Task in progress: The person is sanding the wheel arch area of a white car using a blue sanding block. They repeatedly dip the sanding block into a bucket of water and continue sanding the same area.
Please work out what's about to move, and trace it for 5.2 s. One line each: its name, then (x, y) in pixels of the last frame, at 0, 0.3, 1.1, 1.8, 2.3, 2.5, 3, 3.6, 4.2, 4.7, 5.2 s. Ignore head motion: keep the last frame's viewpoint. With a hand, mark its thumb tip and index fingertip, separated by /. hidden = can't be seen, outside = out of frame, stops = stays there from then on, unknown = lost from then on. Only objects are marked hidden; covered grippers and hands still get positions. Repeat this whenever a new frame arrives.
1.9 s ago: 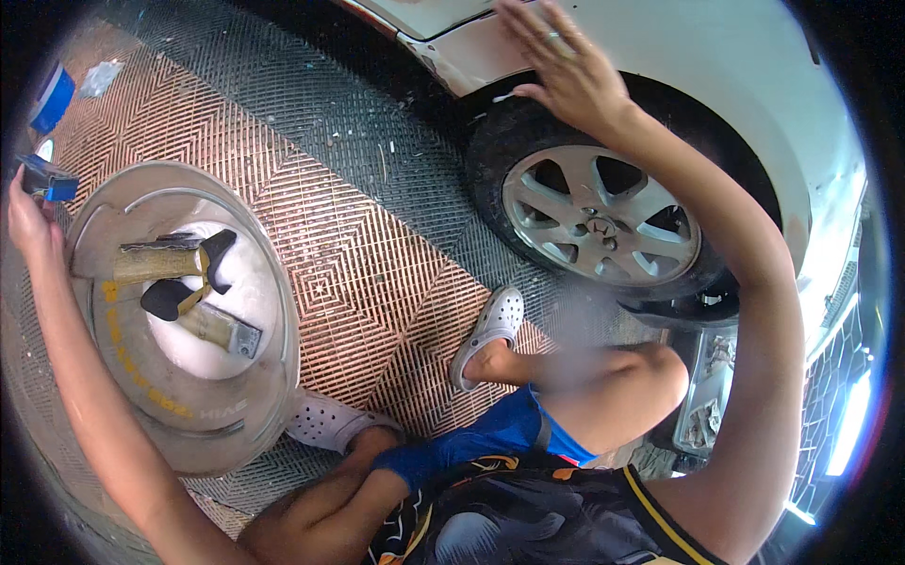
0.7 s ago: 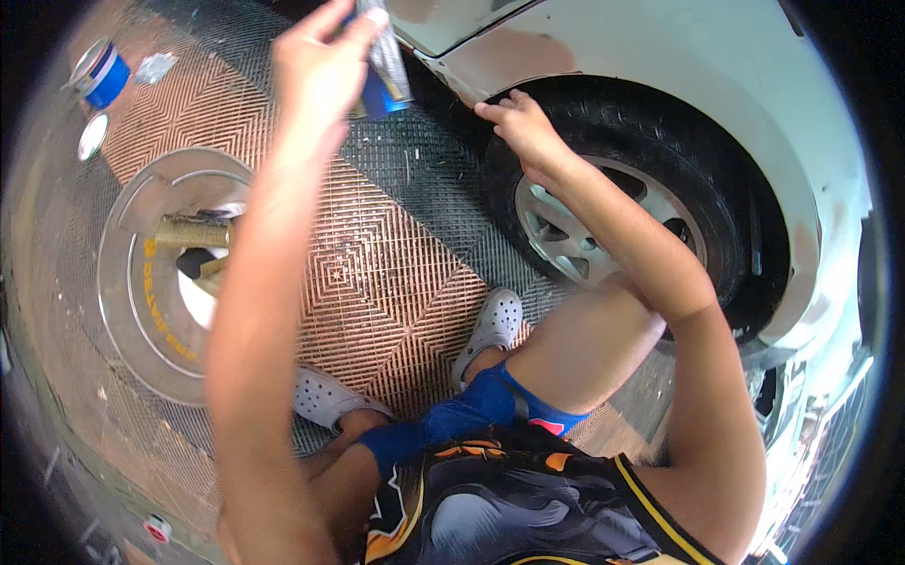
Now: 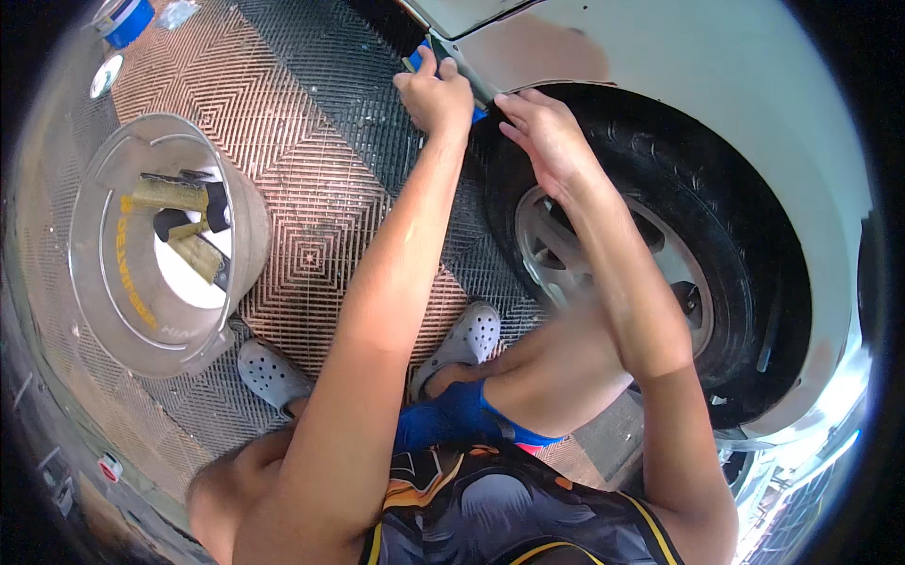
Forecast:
blue sanding block: (444, 78) (443, 76) (436, 71) (446, 75) (439, 70) (426, 72) (122, 34) (99, 77) (82, 101) (91, 98) (401, 61)
left hand: (454, 67)/(430, 52) (458, 70)/(434, 52) (467, 74)/(441, 55) (472, 77)/(443, 58) (468, 74)/(443, 55) (445, 68)/(421, 51) unknown
right hand: (501, 97)/(493, 94) (501, 98)/(494, 92) (505, 102)/(499, 98) (503, 97)/(497, 92) (504, 96)/(499, 90) (495, 97)/(492, 92) (227, 256)/(226, 235) (241, 247)/(251, 241) (554, 87)/(530, 11) (461, 117)/(455, 76) (524, 101)/(555, 85)

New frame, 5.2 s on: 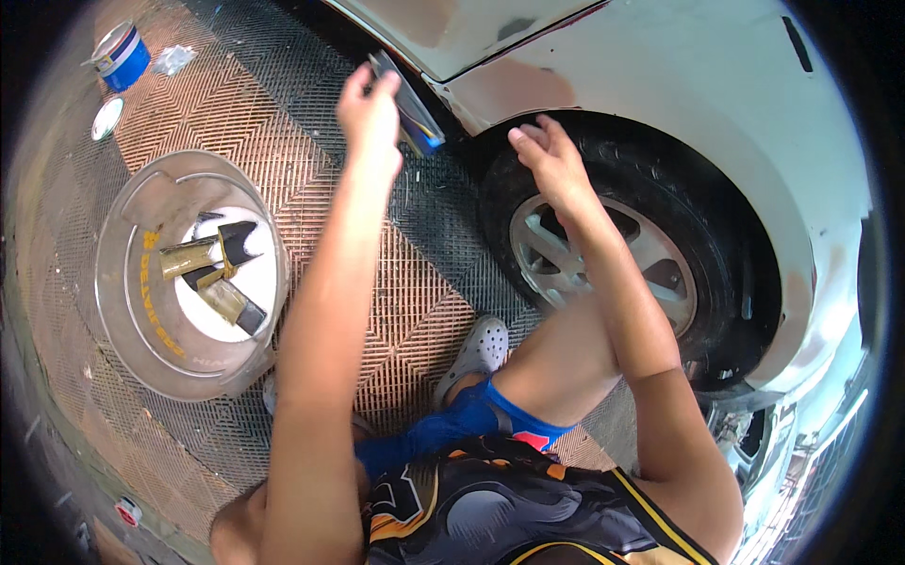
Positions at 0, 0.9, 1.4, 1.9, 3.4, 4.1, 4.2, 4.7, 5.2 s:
blue sanding block: (407, 105) (459, 110) (469, 102) (478, 99) (458, 115) (468, 112) (482, 115) (566, 90) (505, 105)
left hand: (398, 72)/(384, 65) (469, 102)/(445, 88) (478, 92)/(457, 79) (480, 88)/(458, 77) (461, 100)/(436, 94) (473, 94)/(447, 87) (470, 96)/(444, 89) (566, 77)/(534, 59) (510, 74)/(480, 69)
right hand: (514, 132)/(536, 115) (589, 112)/(555, 101) stops

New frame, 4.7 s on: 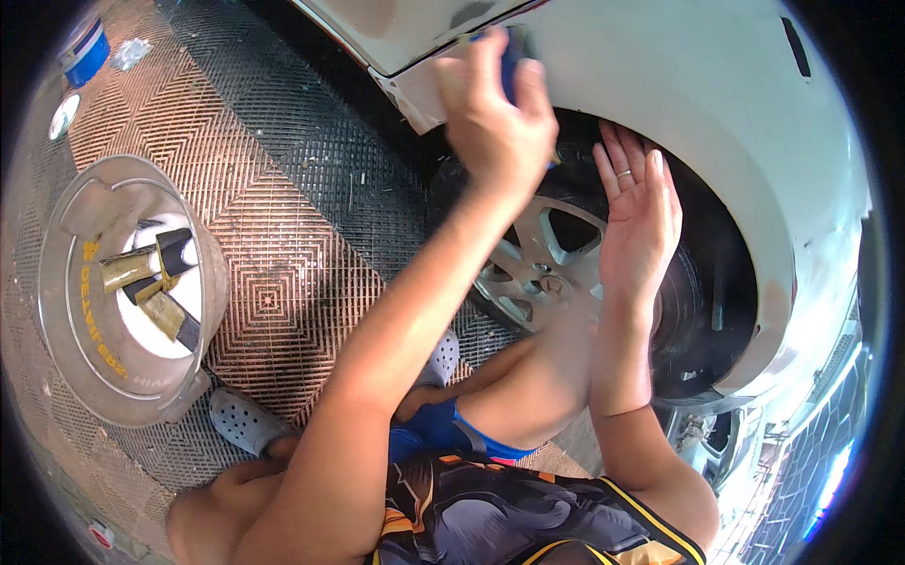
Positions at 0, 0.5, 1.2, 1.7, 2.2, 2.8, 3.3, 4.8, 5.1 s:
blue sanding block: (518, 78) (449, 96) (370, 118) (315, 86) (47, 138) (165, 263) (174, 287) (505, 97) (496, 85)
left hand: (518, 63)/(482, 43) (456, 63)/(422, 58) (361, 88)/(341, 86) (285, 37)/(271, 28) unknown
right hand: (656, 152)/(637, 119) (654, 160)/(638, 126) (515, 171)/(538, 113) (510, 123)/(513, 42) (412, 177)/(409, 129) (200, 309)/(213, 305) (493, 95)/(497, 45) (786, 131)/(765, 56) (790, 140)/(772, 66)

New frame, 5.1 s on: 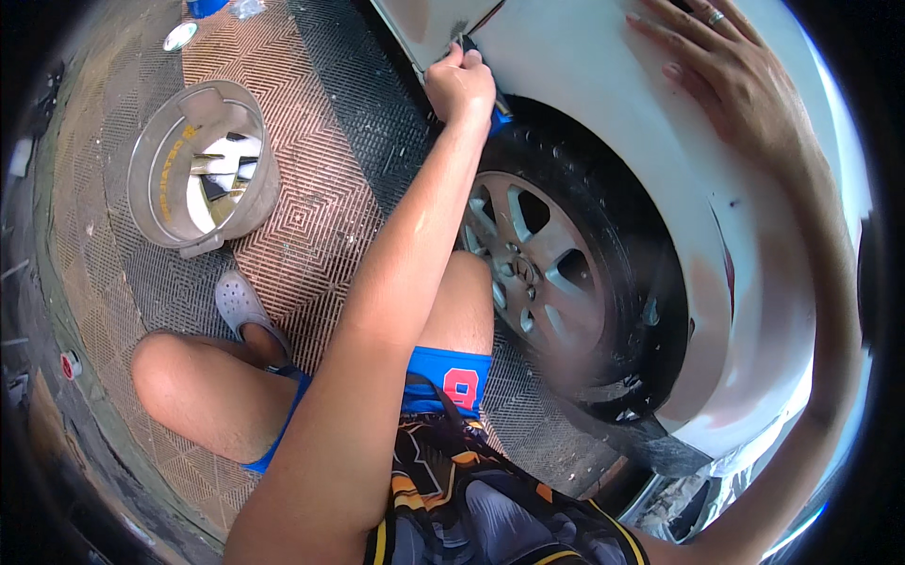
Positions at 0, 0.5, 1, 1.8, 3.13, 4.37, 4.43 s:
blue sanding block: (486, 85) (511, 97) (487, 82) (252, 52) (185, 122) (242, 158) (254, 173)
left hand: (481, 57)/(460, 50) (485, 59)/(468, 51) (482, 53)/(469, 45) (265, 26)/(266, 12) (190, 128)/(192, 102) (253, 171)/(257, 148) (256, 182)/(261, 159)
right hand: (668, 77)/(640, 18) (684, 66)/(658, 15) (693, 64)/(669, 19) (546, 69)/(534, 16) (272, 114)/(294, 138) (367, 249)/(365, 218) (386, 264)/(385, 232)

